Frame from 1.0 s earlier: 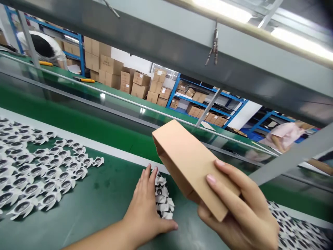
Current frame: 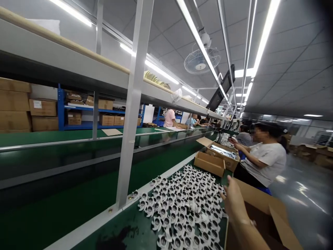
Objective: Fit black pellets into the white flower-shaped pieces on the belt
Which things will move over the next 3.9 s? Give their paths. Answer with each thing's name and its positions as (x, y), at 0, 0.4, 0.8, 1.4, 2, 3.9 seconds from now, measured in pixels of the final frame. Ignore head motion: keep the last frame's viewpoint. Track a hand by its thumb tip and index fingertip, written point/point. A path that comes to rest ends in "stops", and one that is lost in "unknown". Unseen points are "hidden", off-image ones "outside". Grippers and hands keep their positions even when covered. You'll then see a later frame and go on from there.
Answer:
right hand: (222, 178)/(220, 178) outside unknown

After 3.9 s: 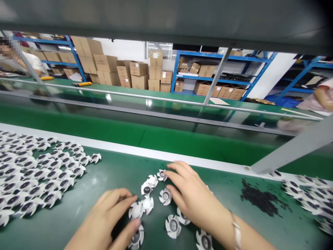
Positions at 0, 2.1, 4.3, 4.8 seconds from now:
right hand: (173, 185)/(165, 175) (250, 232)/(252, 197) unknown

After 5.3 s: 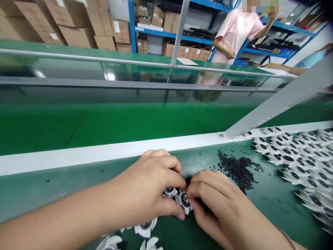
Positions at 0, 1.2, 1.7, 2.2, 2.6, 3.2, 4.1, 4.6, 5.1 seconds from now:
white flower-shaped piece: (185, 201) (184, 155) stops
white flower-shaped piece: (169, 190) (166, 182) (176, 188) (175, 190) (176, 189) (168, 155) stops
white flower-shaped piece: hidden hidden hidden hidden hidden (158, 201) (174, 202) (172, 203) (178, 172)
left hand: (186, 221)/(182, 198) (172, 197)/(173, 174) (169, 198)/(190, 175) (166, 195)/(182, 165) (170, 208)/(181, 162) (160, 203)/(155, 197) (171, 215)/(171, 198) (169, 214)/(173, 195) (161, 222)/(158, 195)
right hand: (198, 194)/(191, 204) (244, 222)/(226, 218) (206, 206)/(199, 214) (180, 193)/(180, 199) (200, 221)/(183, 203) (237, 191)/(227, 180) (183, 202)/(180, 211) (187, 222)/(182, 225) (252, 221)/(240, 214)

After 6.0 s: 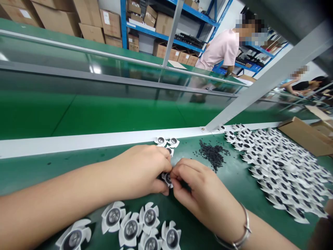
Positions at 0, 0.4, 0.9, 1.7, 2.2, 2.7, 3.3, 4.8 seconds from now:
white flower-shaped piece: (168, 179) (168, 178) (170, 162) (172, 160) stops
white flower-shaped piece: hidden hidden hidden (172, 191) (169, 190) (168, 178) hidden (172, 175)
white flower-shaped piece: (171, 236) (171, 236) (171, 236) (171, 236) (171, 236) (171, 236) (175, 205) (186, 201)
left hand: (163, 191)/(163, 181) (166, 190)/(162, 180) (164, 172)/(167, 158) (168, 207)/(168, 188) (167, 202)/(163, 192) (164, 184)/(168, 172) (179, 226)/(167, 204) (168, 180)/(171, 152)
right hand: (179, 179)/(177, 187) (174, 183)/(176, 193) (216, 186)/(210, 183) (208, 181)/(205, 186) (178, 191)/(179, 201) (210, 195)/(199, 184) (203, 174)/(200, 177) (190, 171)/(190, 174)

